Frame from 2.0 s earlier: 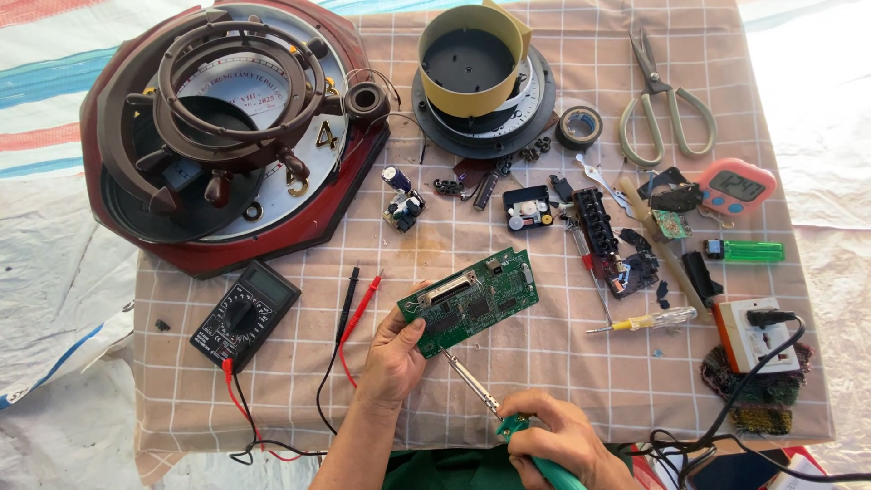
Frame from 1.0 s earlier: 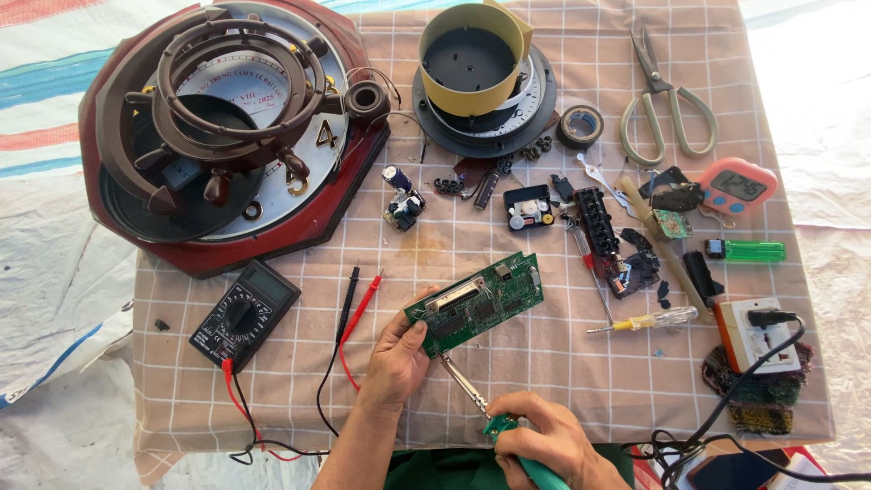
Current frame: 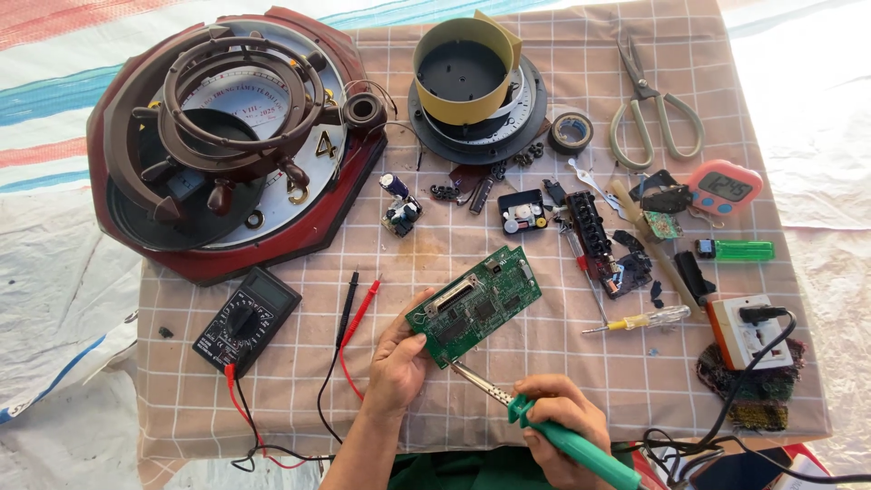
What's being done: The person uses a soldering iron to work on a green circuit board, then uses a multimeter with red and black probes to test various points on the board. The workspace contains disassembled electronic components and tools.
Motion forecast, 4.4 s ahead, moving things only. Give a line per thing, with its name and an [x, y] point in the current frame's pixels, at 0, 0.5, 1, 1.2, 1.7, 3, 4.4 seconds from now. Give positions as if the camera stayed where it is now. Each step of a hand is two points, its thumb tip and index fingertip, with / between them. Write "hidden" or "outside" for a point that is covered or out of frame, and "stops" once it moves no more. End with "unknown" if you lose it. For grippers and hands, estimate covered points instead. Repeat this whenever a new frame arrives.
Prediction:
green-handled soldering iron: [525, 412] [541, 421] [637, 373] [629, 371] [619, 363] [615, 355] [620, 360]
left hand: [425, 339]/[431, 294] [442, 337]/[447, 303] [427, 330]/[427, 299] [430, 329]/[431, 300] [429, 332]/[432, 308] [424, 329]/[431, 307] [432, 333]/[438, 312]
right hand: [528, 427]/[530, 419] [547, 440]/[542, 425] [648, 380]/[648, 377] [639, 376]/[634, 372] [622, 371]/[637, 370] [616, 373]/[625, 369] [621, 377]/[628, 375]

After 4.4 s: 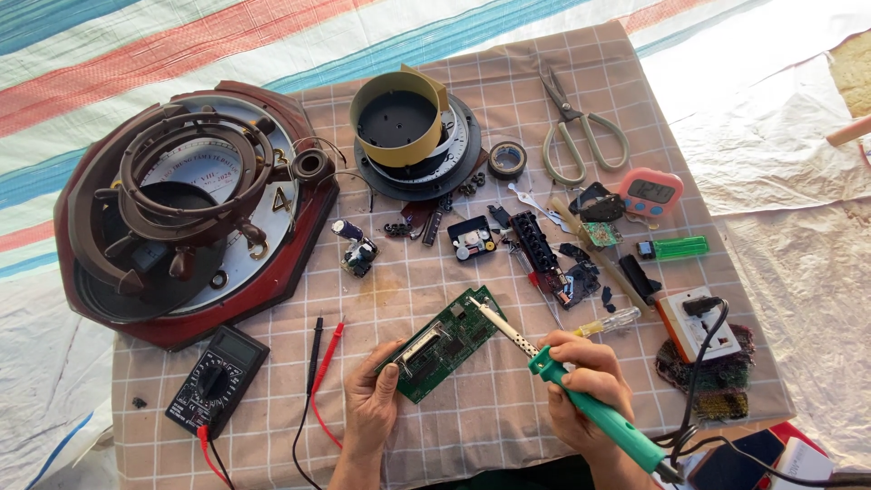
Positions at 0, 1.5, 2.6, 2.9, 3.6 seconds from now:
green-handled soldering iron: [553, 370] [630, 308] [622, 285] stops
left hand: [395, 367]/[401, 345] [391, 361]/[397, 339] [397, 355]/[377, 320] [422, 380]/[372, 321] [436, 372]/[405, 304]
right hand: [558, 387]/[566, 384] [640, 329]/[656, 320] [500, 380]/[490, 371] [511, 377]/[498, 378] [513, 376]/[500, 375]

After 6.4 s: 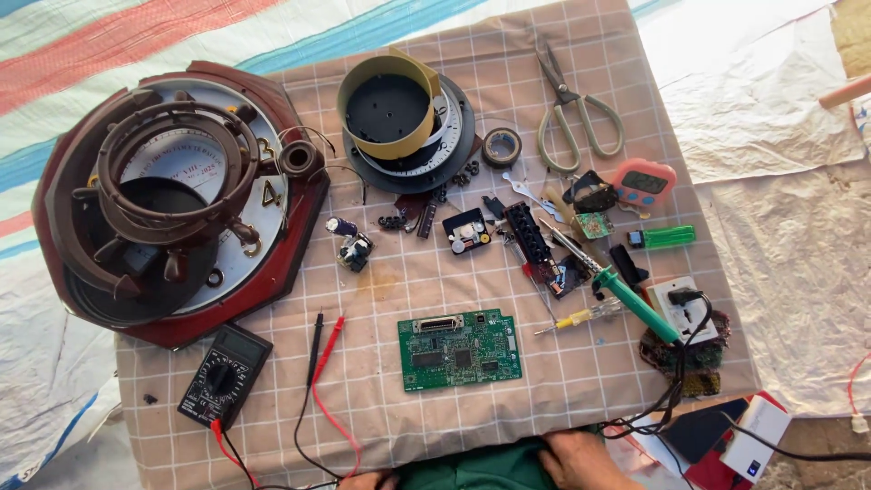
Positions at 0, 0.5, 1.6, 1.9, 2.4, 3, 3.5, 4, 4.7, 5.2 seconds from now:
black multimeter probe: [316, 342] [316, 342] [319, 350] [319, 350] [383, 383] [385, 359] [385, 354] [379, 356] [384, 351] [392, 345]
red multimeter probe: [329, 344] [329, 344] [321, 349] [322, 344] [381, 384] [477, 365] [521, 344] [520, 338] [525, 344] [513, 332]
left hand: [397, 479]/[395, 464] [405, 485]/[399, 474] [328, 368]/[299, 339] [323, 364]/[311, 360] [387, 409]/[393, 408] [383, 388]/[386, 386] [382, 366]/[390, 351] [371, 360]/[383, 352] [385, 358]/[391, 346] [398, 350]/[399, 338]
right hand: [543, 459]/[539, 440] [567, 422]/[570, 407] [499, 386]/[491, 370] [476, 385]/[466, 374] [395, 404]/[370, 407] [487, 400]/[486, 387] [542, 355]/[535, 354] [542, 346]/[539, 347] [548, 353]/[544, 344] [529, 331]/[521, 326]

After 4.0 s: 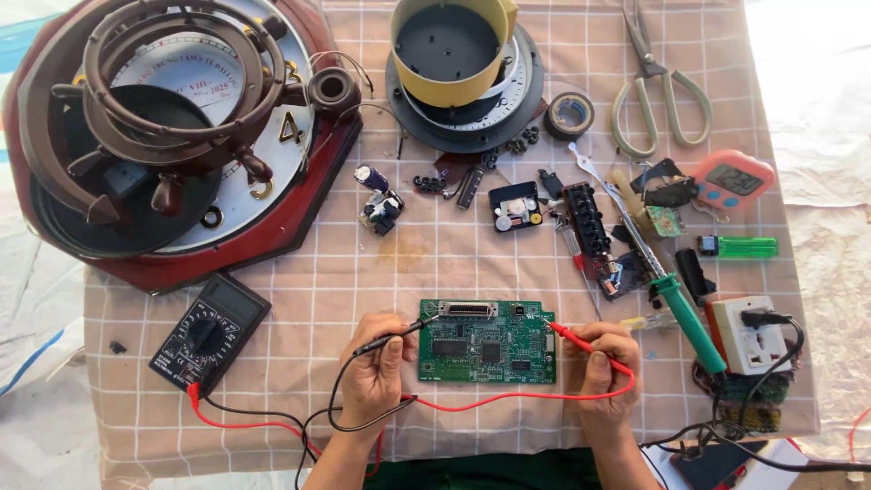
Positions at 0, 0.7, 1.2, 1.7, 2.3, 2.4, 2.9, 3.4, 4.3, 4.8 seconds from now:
black multimeter probe: [396, 335] [401, 327] [410, 323] [411, 326] [414, 328] [414, 329] [402, 336] [405, 351] [411, 333] [411, 333]
red multimeter probe: [573, 338] [573, 334] [563, 321] [556, 330] [526, 315] [526, 314] [529, 320] [558, 353] [574, 326] [577, 322]
left hand: [394, 339]/[407, 331] [411, 338]/[418, 326] [425, 330]/[427, 317] [429, 331]/[431, 317] [426, 336]/[425, 323] [426, 337]/[425, 324] [413, 342]/[413, 336] [415, 354]/[416, 345] [343, 367]/[358, 351] [204, 346]/[204, 325]
right hand: [598, 350]/[592, 351] [608, 359]/[603, 348] [587, 331]/[576, 323] [595, 350]/[590, 344] [541, 341]/[534, 330] [538, 338]/[529, 329] [549, 339]/[541, 331] [600, 374]/[596, 373] [583, 347]/[593, 344] [566, 334]/[590, 342]

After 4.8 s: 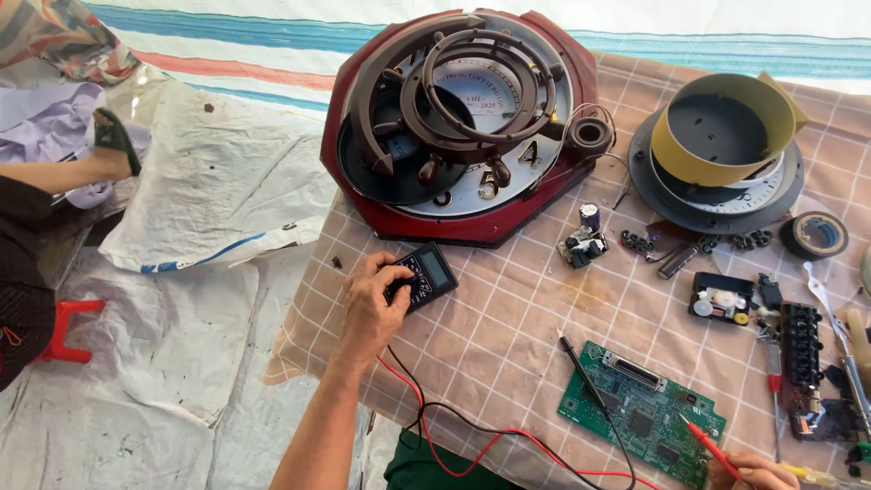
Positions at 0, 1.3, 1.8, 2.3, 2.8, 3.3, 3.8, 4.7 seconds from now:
black multimeter probe: [576, 363] [576, 363] [565, 370] [554, 381] [551, 381] stops
red multimeter probe: [710, 448] [719, 453] outside [718, 468] [701, 460] [698, 459] [697, 460] outside
left hand: [404, 290]/[410, 275] [479, 356]/[506, 353] [577, 398]/[579, 389] [548, 384]/[542, 375] stops
right hand: [711, 450]/[743, 474] [730, 472]/[743, 481] outside outside outside/[721, 485] outside/[721, 487] outside/[717, 487] outside

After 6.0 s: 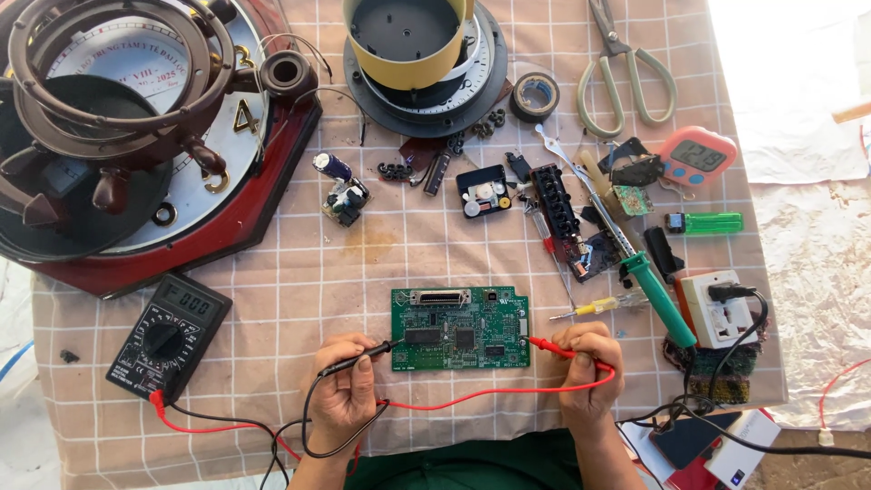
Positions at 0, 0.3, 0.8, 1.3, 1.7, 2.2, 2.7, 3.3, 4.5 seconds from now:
black multimeter probe: [363, 355] [364, 360] [372, 363] [369, 366] [362, 376] [365, 371] [365, 370] [365, 378] [410, 366]
red multimeter probe: [557, 350] [555, 356] [552, 361] [551, 370] [543, 364] [530, 365] [530, 364] [520, 363] [501, 362]
left hand: [362, 361]/[358, 353] [361, 365]/[361, 360] [376, 366]/[375, 356] [369, 373]/[368, 363] [361, 383]/[360, 372] [362, 378]/[359, 368] [363, 377]/[359, 368] [363, 387]/[360, 376] [411, 374]/[416, 364]
right hand: [583, 350]/[575, 347] [589, 361]/[578, 356] [576, 365]/[568, 363] [578, 386]/[568, 379] [569, 383]/[562, 377] [563, 381]/[557, 376] [562, 374]/[556, 376] [553, 380]/[543, 375] [532, 388]/[524, 386]

